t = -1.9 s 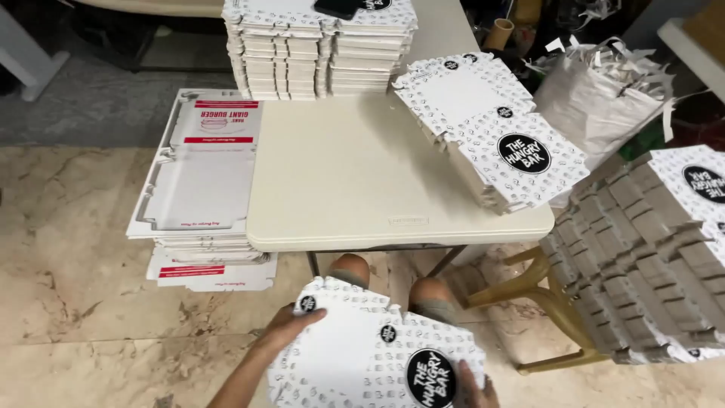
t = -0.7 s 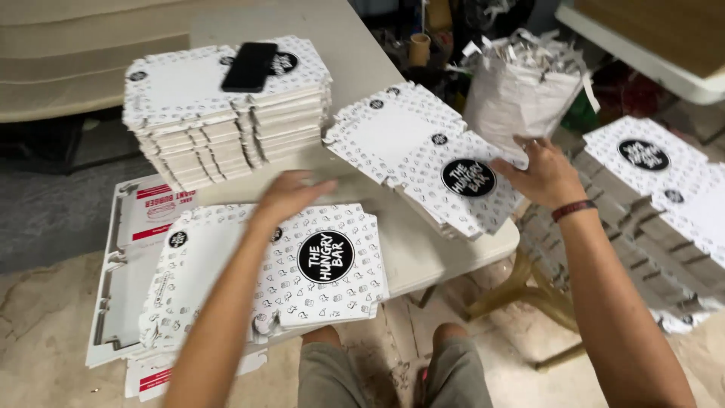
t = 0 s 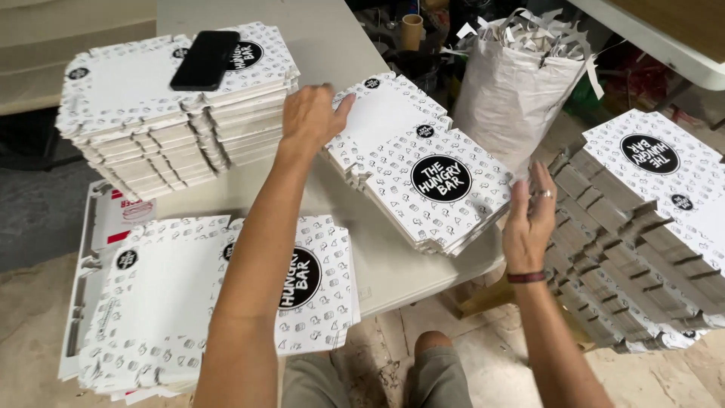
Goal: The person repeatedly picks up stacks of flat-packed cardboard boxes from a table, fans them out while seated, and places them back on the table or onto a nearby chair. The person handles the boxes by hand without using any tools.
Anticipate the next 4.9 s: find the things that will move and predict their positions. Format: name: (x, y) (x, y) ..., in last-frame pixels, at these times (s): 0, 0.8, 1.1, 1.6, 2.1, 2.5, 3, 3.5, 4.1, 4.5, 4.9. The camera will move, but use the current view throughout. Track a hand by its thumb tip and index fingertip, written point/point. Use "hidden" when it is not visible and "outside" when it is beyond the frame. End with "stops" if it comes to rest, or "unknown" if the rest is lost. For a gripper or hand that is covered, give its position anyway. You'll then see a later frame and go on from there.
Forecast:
stack of flat white Hungry Bar boxes: (410, 159) (408, 160) (401, 133) (459, 267) outside outside outside outside outside outside outside
left hand: (351, 98)/(329, 104) (384, 90)/(352, 85) (387, 34)/(358, 6) (355, 237)/(353, 180) outside outside/(311, 395) outside outside outside outside outside
right hand: (524, 177)/(536, 162) (503, 189)/(536, 164) (506, 196)/(539, 175) (603, 345)/(597, 293) unknown

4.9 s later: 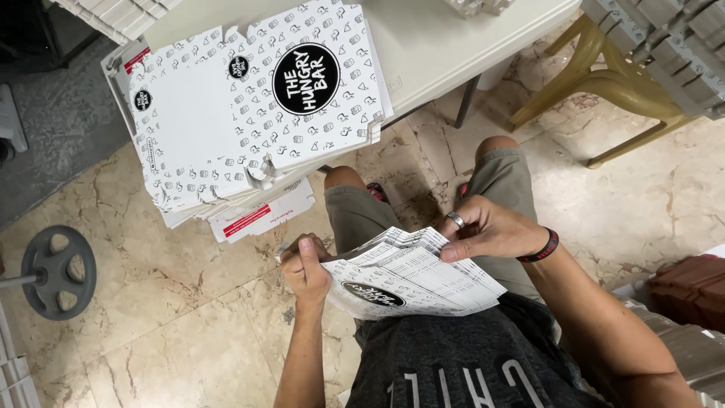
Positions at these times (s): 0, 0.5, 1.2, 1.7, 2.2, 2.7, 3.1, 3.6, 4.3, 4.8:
stack of flat white Hungry Bar boxes: (406, 275) (407, 274) (409, 266) (406, 267) (408, 267) (402, 263) (401, 263) (393, 261) (396, 261) (398, 250)
left hand: (304, 239)/(329, 267) (307, 239)/(331, 268) (309, 240)/(330, 268) (312, 237)/(332, 266) (312, 237)/(332, 267) (320, 229)/(337, 256) (319, 229)/(336, 255) (323, 223)/(339, 251) (321, 225)/(338, 253) (405, 172)/(398, 196)
right hand: (440, 258)/(435, 257) (441, 257)/(434, 255) (442, 231)/(419, 207) (440, 264)/(419, 237) (442, 259)/(420, 232) (437, 267)/(413, 232) (437, 258)/(414, 227) (428, 259)/(411, 228) (428, 255)/(415, 228) (469, 212)/(479, 159)

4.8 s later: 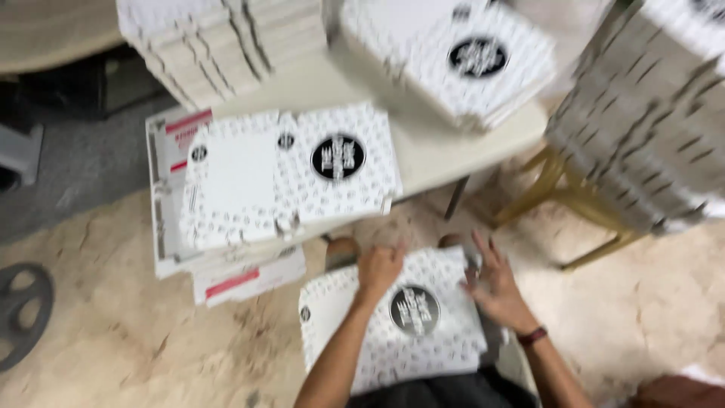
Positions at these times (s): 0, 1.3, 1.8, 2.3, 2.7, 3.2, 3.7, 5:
stack of flat white Hungry Bar boxes: (391, 317) hidden (401, 294) (354, 244) (294, 170) (294, 197) (265, 173) (279, 154)
stack of flat white Hungry Bar boxes: hidden outside (438, 33) stops
right hand: (461, 283)/(470, 238) outside (534, 210)/(548, 204) (475, 198)/(486, 181) (371, 137)/(419, 154) (394, 186)/(412, 178) (396, 164)/(396, 135) (411, 134)/(432, 133)

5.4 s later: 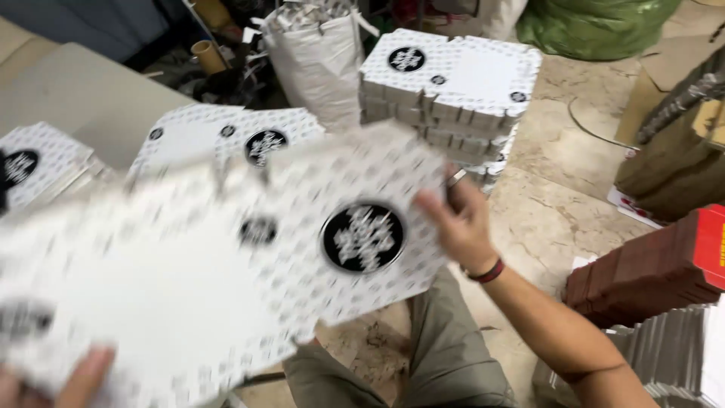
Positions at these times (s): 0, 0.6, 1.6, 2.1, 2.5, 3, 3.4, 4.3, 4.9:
stack of flat white Hungry Bar boxes: (227, 266) (448, 46) (445, 66) (438, 70) stops
stack of flat white Hungry Bar boxes: (227, 136) (227, 136) (227, 136) (227, 136) (227, 136) (227, 136) (227, 136) (215, 183) (212, 189)
right hand: (419, 192)/(423, 191) (543, 42)/(549, 57) (513, 44)/(522, 99) (517, 199)/(512, 209) unknown

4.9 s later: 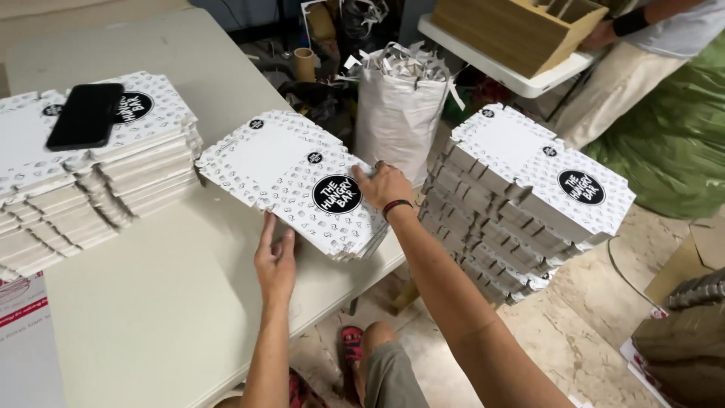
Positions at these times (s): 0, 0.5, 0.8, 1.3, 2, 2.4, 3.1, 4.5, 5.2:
left hand: (289, 230)/(271, 211) (289, 230)/(273, 211) (287, 231)/(273, 213) (287, 232)/(276, 214) (283, 233)/(275, 216) (293, 228)/(276, 218) (323, 231)/(288, 217) (318, 229)/(285, 215) (317, 232)/(288, 216)
right hand: (351, 167)/(376, 173) (359, 167)/(377, 171) (359, 167)/(376, 175) (359, 167)/(375, 177) (358, 168)/(375, 176) (354, 168)/(375, 180) (350, 172)/(376, 176) (334, 177)/(377, 165) (338, 179)/(377, 159)

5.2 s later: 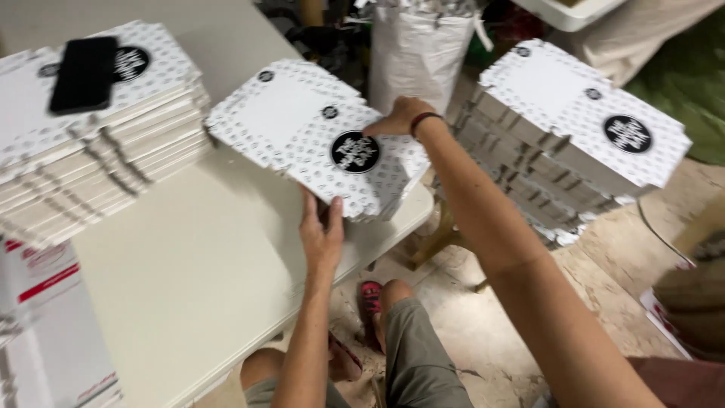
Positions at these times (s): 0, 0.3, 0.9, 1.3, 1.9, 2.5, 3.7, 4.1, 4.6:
stack of flat white Hungry Bar boxes: (319, 136) (316, 134) (317, 132) (317, 131) (326, 145) (327, 260) (163, 273) (187, 294) (158, 306)
left hand: (341, 195)/(308, 179) (341, 192)/(308, 177) (340, 195)/(307, 178) (342, 193)/(307, 174) (316, 204)/(298, 183) (246, 343)/(250, 325) (41, 394)/outside (69, 401)/outside (73, 398)/outside
right hand: (359, 137)/(399, 112) (355, 132)/(398, 121) (370, 109)/(398, 122) (370, 110)/(399, 122) (372, 136)/(403, 140) (308, 375)/outside (299, 232)/(288, 212) (307, 229)/(297, 182) (298, 232)/(289, 161)

